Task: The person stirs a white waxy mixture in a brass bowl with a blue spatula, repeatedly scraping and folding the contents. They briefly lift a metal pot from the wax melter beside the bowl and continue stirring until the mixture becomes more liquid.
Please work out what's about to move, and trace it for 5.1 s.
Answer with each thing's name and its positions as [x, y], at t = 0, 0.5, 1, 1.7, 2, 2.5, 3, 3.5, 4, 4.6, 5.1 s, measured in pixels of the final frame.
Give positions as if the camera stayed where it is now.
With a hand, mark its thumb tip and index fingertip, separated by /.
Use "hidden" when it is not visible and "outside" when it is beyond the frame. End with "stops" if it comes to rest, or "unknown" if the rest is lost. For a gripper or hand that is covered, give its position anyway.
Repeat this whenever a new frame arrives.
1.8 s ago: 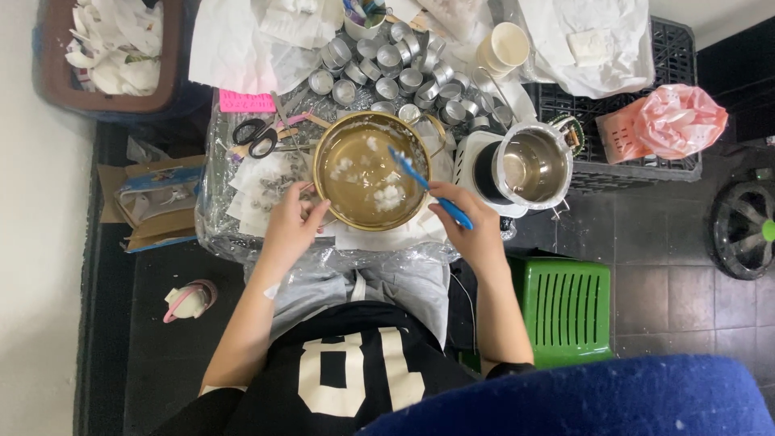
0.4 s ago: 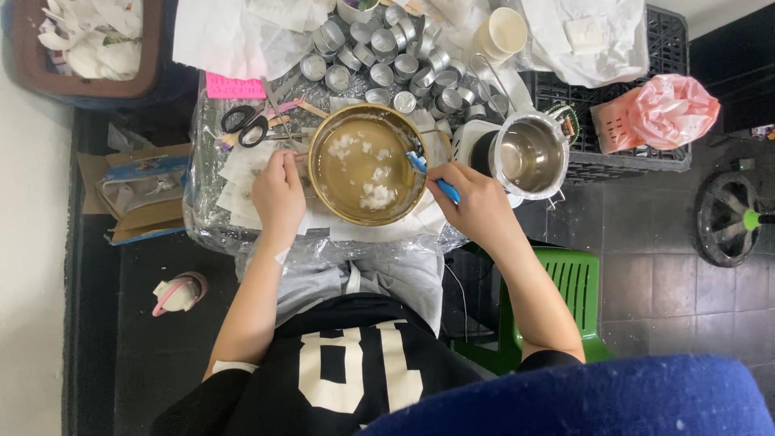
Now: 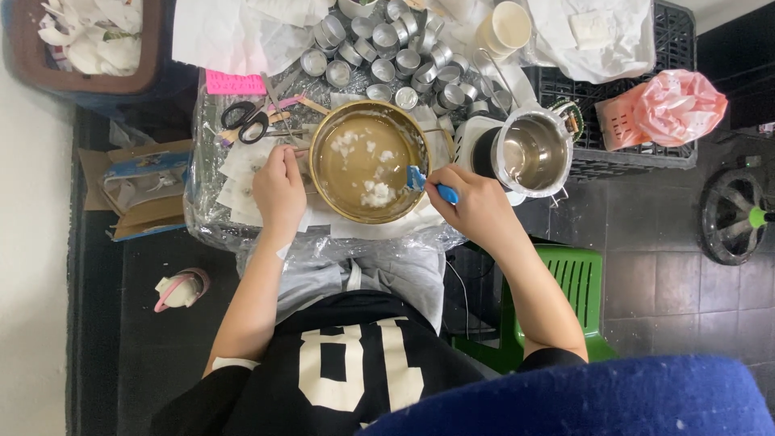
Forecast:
blue spatula: [431, 185] [419, 193] [395, 197] [397, 188] [395, 201] [382, 207] [379, 204] [378, 179] [369, 177] [366, 162] [364, 159]
left hand: [290, 150]/[296, 150] [290, 149]/[296, 151] [289, 152]/[295, 151] [296, 162]/[297, 157] [303, 165]/[300, 156] [304, 169]/[296, 158] [305, 172]/[297, 160] [305, 176]/[299, 163] [307, 179]/[298, 162] stops
right hand: [427, 190]/[435, 186] [416, 180]/[422, 181] [414, 178]/[409, 188] [411, 182]/[408, 185] [412, 191]/[406, 202] [397, 194]/[385, 208] [397, 190]/[381, 204] [398, 173]/[384, 181] [385, 174]/[365, 187] [373, 163]/[360, 173] [353, 166]/[354, 167]

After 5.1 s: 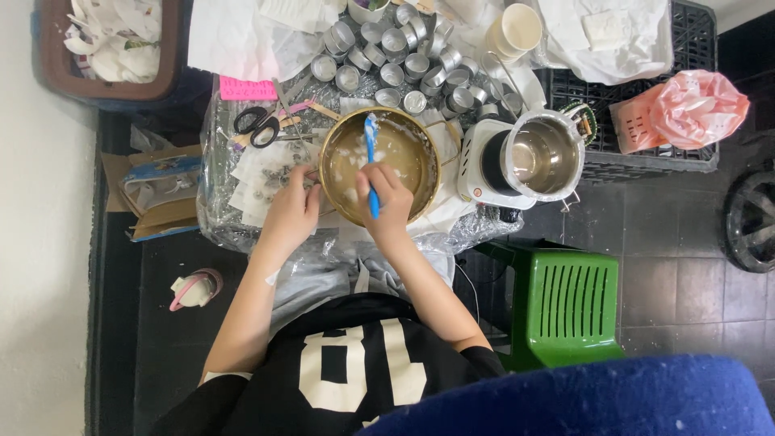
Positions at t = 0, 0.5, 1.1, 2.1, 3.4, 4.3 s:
blue spatula: [372, 165] [368, 165] [374, 155] [428, 149] [440, 163] [438, 181]
left hand: [317, 187]/[310, 170] [317, 187]/[310, 170] [317, 189]/[308, 170] [307, 166]/[306, 164] [330, 156]/[314, 164] [327, 151]/[314, 163]
right hand: [361, 172]/[361, 173] [357, 168]/[356, 170] [355, 166]/[363, 158] [426, 144]/[428, 144] [432, 154]/[438, 154] [438, 152]/[442, 170]

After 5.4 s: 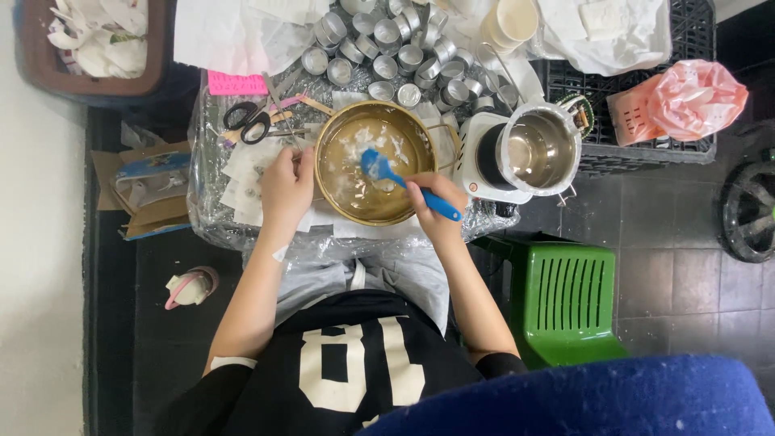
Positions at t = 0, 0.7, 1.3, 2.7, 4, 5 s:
blue spatula: [411, 187] [388, 198] [403, 193] [389, 189] [396, 174] [394, 190]
right hand: [411, 182]/[413, 182] [386, 194]/[391, 197] [401, 185]/[407, 191] [389, 184]/[400, 194] [394, 166]/[402, 174] [390, 187]/[395, 191]

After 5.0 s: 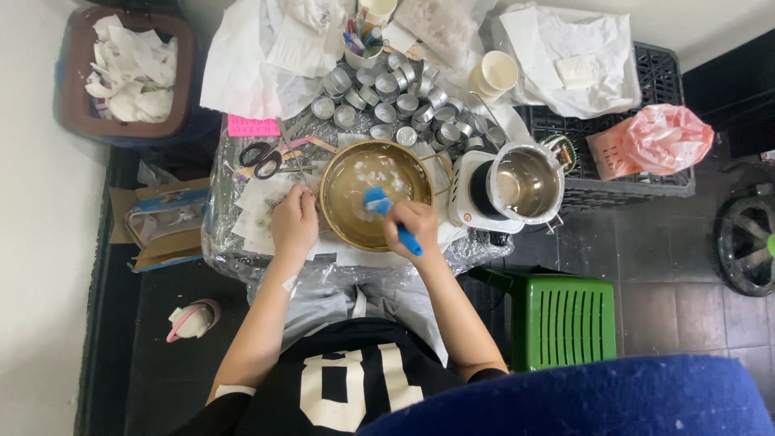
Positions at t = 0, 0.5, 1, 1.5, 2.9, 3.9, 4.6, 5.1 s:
blue spatula: [394, 220] [396, 211] [403, 207] [395, 206] [396, 218] [396, 214] [389, 228] [393, 215]
right hand: [390, 217]/[394, 221] [398, 205]/[403, 213] [405, 203]/[410, 211] [394, 201]/[401, 208] [394, 212]/[403, 222] [397, 207]/[399, 214] [388, 219]/[390, 224] [393, 207]/[395, 213]

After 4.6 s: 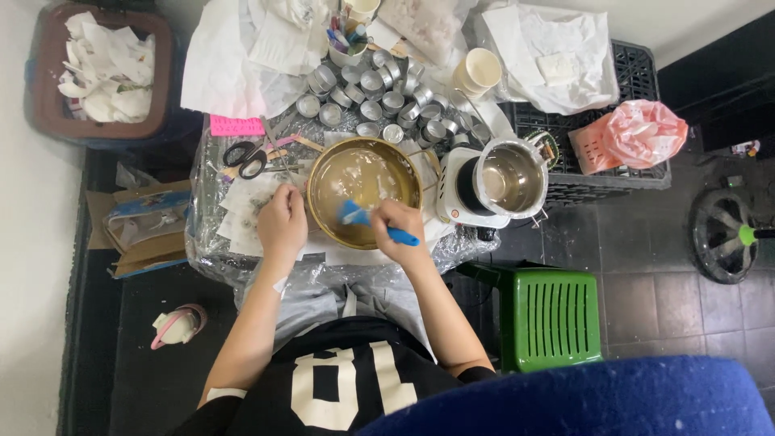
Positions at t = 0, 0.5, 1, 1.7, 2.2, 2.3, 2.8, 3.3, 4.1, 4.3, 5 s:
blue spatula: [378, 224] [381, 210] [375, 206] [399, 214] [416, 204] [412, 202] [423, 215] [424, 214] [394, 221] [407, 204] [371, 205]
brass bowl with handles: [364, 193] [365, 191] [364, 192] [364, 193] [365, 192] [365, 194] [361, 189] [358, 186] [347, 168] stops
left hand: [296, 190]/[298, 194] [295, 190]/[297, 193] [297, 191]/[297, 193] [297, 191]/[298, 194] [293, 190]/[301, 197] [293, 191]/[303, 197] [286, 190]/[297, 196] [280, 189]/[294, 193] [271, 183]/[287, 185] stops
right hand: [376, 215]/[378, 220] [381, 203]/[383, 209] [374, 200]/[384, 209] [398, 201]/[404, 213] [417, 206]/[422, 205] [419, 204]/[417, 202] [432, 222]/[441, 219] [431, 221]/[435, 221] [403, 220]/[403, 221] [414, 205]/[413, 209] [375, 213]/[380, 212]

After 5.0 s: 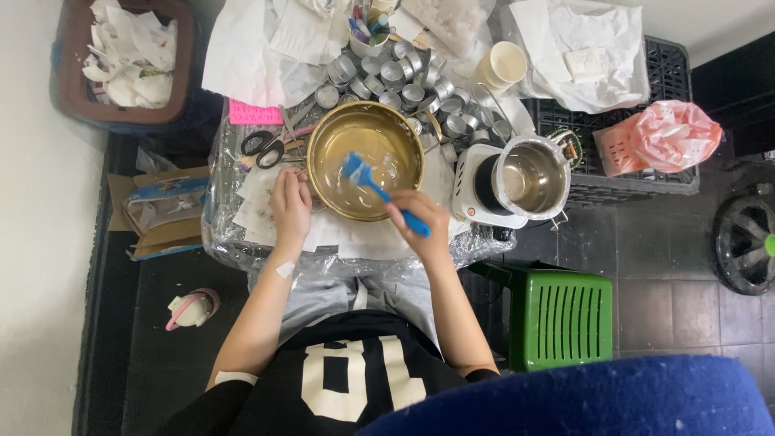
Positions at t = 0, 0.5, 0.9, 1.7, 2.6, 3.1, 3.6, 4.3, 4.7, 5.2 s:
blue spatula: [387, 197] [406, 213] [426, 183] [427, 206] [414, 217] [414, 197] [394, 175] [393, 172] [376, 197] [378, 188]
right hand: [391, 205]/[396, 205] [410, 208]/[412, 215] [436, 179]/[432, 187] [437, 198]/[433, 205] [419, 211]/[419, 217] [427, 193]/[420, 200] [396, 182]/[398, 183] [393, 182]/[396, 182] [377, 202]/[380, 203] [381, 192]/[383, 194]

